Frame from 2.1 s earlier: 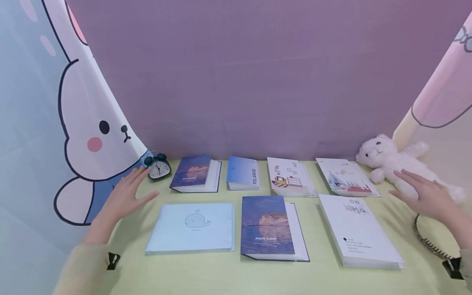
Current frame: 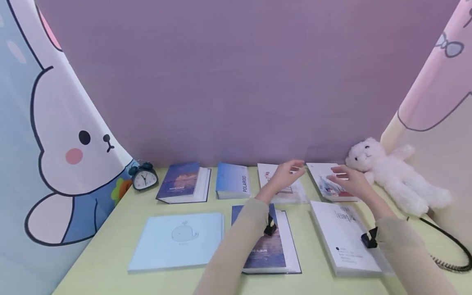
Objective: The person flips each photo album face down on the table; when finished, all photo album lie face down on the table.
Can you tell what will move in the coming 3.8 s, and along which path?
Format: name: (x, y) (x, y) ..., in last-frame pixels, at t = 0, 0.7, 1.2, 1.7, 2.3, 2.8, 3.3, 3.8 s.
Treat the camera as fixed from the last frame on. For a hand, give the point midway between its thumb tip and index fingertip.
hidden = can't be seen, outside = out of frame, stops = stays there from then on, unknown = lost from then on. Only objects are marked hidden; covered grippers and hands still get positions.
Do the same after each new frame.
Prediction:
white album with winter scene and gray spine: (333, 182) (333, 182) (333, 179) (333, 179) (333, 179) (326, 175) (321, 172) (329, 166)
left hand: (304, 166) (317, 180) (317, 185) (316, 189) (318, 189) (318, 182) (316, 181) (328, 178)
right hand: (329, 173) (326, 184) (326, 192) (328, 195) (325, 190) (322, 183) (324, 176) (337, 167)

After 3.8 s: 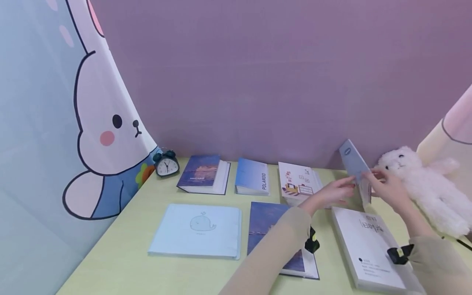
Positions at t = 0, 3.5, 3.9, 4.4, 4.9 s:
white album with winter scene and gray spine: (358, 172) (358, 190) stops
left hand: (354, 185) (343, 192) (339, 170) (304, 168) (280, 172)
right hand: (366, 173) (390, 199) (377, 179) (339, 166) (306, 170)

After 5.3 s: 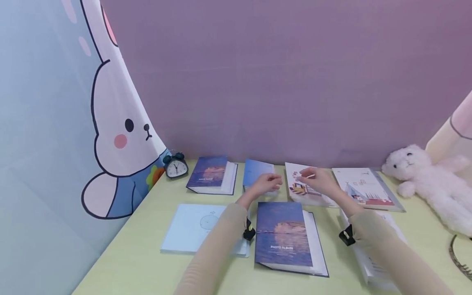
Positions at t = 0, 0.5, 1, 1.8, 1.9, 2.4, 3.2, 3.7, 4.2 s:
white album with room illustration and peach spine: (308, 185) (308, 183) (307, 183) (308, 183) (307, 182) (305, 177) (306, 174) (304, 172) (300, 172)
left hand: (281, 178) (286, 185) (287, 189) (286, 187) (285, 186) (288, 180) (290, 177) (292, 172) (291, 169)
right hand: (298, 176) (292, 187) (292, 190) (294, 191) (294, 190) (295, 182) (296, 175) (297, 172) (298, 169)

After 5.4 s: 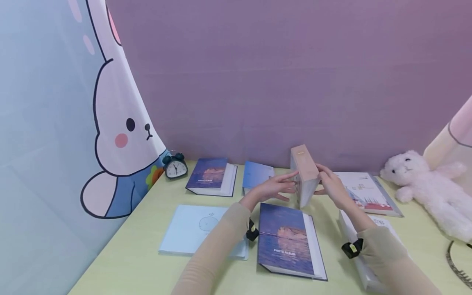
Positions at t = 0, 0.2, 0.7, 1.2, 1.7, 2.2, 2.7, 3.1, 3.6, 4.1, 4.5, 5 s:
white album with room illustration and peach spine: (305, 175) (305, 175) (305, 176) (305, 179) (306, 182) (305, 185) stops
left hand: (296, 178) (296, 178) (298, 191) (289, 192) (288, 194) (288, 193) (287, 191) (290, 192) (289, 193) (289, 194) (286, 190) (271, 174)
right hand: (316, 168) (313, 169) (318, 169) (316, 177) (320, 189) (325, 197) (323, 203) (324, 198) (322, 195) (324, 195) (322, 190) (311, 174)

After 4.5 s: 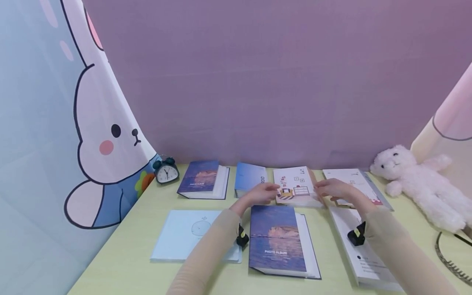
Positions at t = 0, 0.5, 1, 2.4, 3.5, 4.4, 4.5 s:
left hand: (279, 190) (263, 175) (242, 170) (233, 186) (235, 192) (231, 177) (232, 177)
right hand: (314, 188) (303, 173) (279, 170) (244, 186) (246, 189) (247, 177) (246, 176)

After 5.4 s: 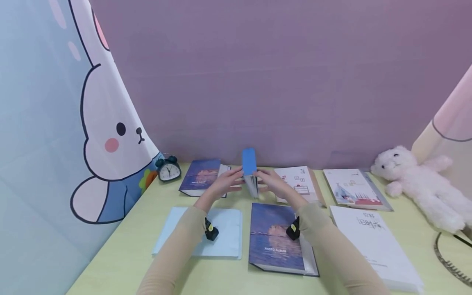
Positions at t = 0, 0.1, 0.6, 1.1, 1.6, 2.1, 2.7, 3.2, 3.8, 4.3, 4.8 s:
small blue Polaroid album: (250, 171) (252, 171) (256, 171) (258, 172) (256, 175) (252, 179) (250, 183) stops
left hand: (242, 170) (243, 169) (249, 172) (250, 175) (249, 182) (239, 183) (237, 183) (234, 185) (232, 193) stops
right hand: (253, 171) (255, 169) (263, 167) (263, 168) (265, 173) (262, 180) (261, 188) stops

